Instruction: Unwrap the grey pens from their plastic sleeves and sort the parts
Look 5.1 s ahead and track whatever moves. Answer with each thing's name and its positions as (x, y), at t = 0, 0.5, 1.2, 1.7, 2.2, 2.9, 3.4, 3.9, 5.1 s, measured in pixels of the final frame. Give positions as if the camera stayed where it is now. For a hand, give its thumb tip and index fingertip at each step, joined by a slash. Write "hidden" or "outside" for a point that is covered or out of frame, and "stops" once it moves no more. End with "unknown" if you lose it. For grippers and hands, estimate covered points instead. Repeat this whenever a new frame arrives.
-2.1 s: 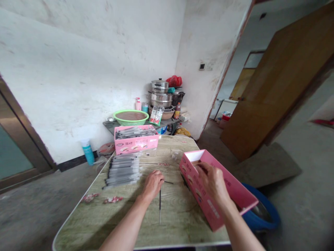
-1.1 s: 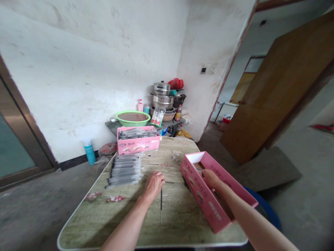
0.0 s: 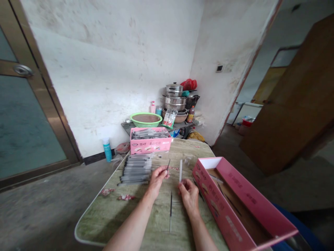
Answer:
translucent grey pen barrel: (181, 172) (167, 181) (169, 180) (171, 177) (172, 176) (180, 178) (180, 181) stops
thin black pen refill: (169, 166) (155, 161) (161, 164) hidden hidden hidden hidden hidden hidden
left hand: (167, 170)/(168, 167) (158, 166)/(157, 163) (164, 169)/(164, 167) (172, 174)/(174, 175) (173, 175)/(175, 177) (177, 181)/(180, 181) (177, 182)/(180, 182) (177, 183)/(180, 185) (178, 184)/(178, 188)
right hand: (180, 183)/(180, 188) (174, 191)/(173, 196) (175, 191)/(174, 196) (185, 185)/(182, 185) (201, 195)/(197, 195) (190, 175)/(189, 176) (189, 178)/(188, 181) (188, 178)/(187, 183) (189, 178)/(187, 185)

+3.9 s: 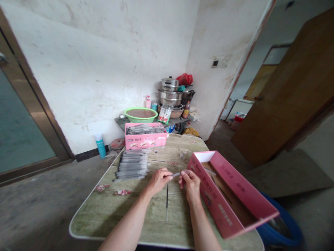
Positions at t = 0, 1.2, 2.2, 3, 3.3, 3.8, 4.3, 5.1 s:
translucent grey pen barrel: (176, 175) (176, 176) (176, 177) (174, 178) (178, 173) (178, 173) (182, 168) (176, 168)
left hand: (172, 177)/(175, 179) (174, 178)/(174, 181) (173, 178)/(173, 182) (172, 179)/(174, 182) (167, 166)/(169, 160) (160, 156)/(163, 156) (165, 172)/(168, 170) (163, 164)/(162, 162)
right hand: (183, 172)/(183, 177) (184, 172)/(182, 179) (183, 172)/(183, 181) (181, 173)/(178, 182) (186, 172)/(184, 176) (186, 172)/(182, 176) (191, 172)/(189, 172) (186, 173)/(185, 173)

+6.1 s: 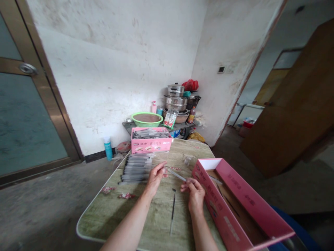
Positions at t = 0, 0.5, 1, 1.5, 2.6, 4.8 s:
translucent grey pen barrel: (177, 175) (176, 176) (171, 175) (170, 176) hidden hidden
left hand: (165, 169)/(166, 163) (166, 169)/(167, 169) (163, 167)/(162, 166) (164, 167)/(163, 168) (146, 159)/(152, 154) (170, 180)/(174, 179)
right hand: (188, 181)/(187, 180) (187, 181)/(186, 181) (180, 182)/(178, 187) (179, 182)/(180, 193) (182, 181)/(182, 192) (217, 181)/(217, 182)

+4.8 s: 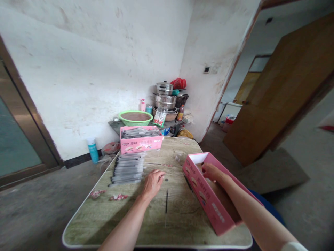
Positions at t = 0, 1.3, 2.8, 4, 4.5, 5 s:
translucent grey pen barrel: hidden (179, 170) (180, 176) (169, 184) (160, 176) (159, 173)
thin black pen refill: (166, 206) hidden (173, 179) hidden hidden hidden
left hand: (163, 176)/(167, 175) (165, 192)/(167, 193) (157, 166)/(168, 175) (169, 176)/(171, 177) (158, 169)/(158, 170) (156, 169)/(157, 169)
right hand: (205, 173)/(205, 174) (177, 178)/(177, 179) (176, 176)/(176, 181) (170, 185)/(164, 190) (170, 179)/(169, 186) (166, 176)/(164, 178)

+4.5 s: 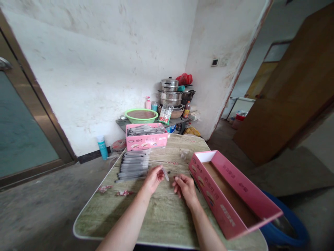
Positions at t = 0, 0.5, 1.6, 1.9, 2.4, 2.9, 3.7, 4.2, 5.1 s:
right hand: (175, 177)/(174, 184) (171, 174)/(169, 176) (175, 180)/(173, 180) (175, 179)/(174, 181) (175, 176)/(174, 179) (175, 175)/(174, 177) (175, 175)/(174, 177) (176, 175)/(175, 184) (176, 176)/(174, 185)

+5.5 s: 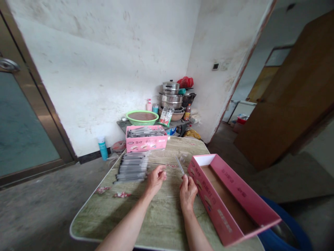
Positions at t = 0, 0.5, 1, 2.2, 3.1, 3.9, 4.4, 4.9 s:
translucent grey pen barrel: (181, 167) (185, 165) (183, 164) (180, 164) (176, 168) (168, 169) stops
left hand: (167, 173)/(167, 168) (183, 164)/(186, 159) unknown
right hand: (186, 176)/(182, 183) (190, 177)/(186, 184) (189, 176)/(184, 183) (186, 176)/(182, 184) (182, 177)/(180, 185) (176, 181)/(174, 184) (177, 180)/(174, 184) (177, 178)/(176, 188)

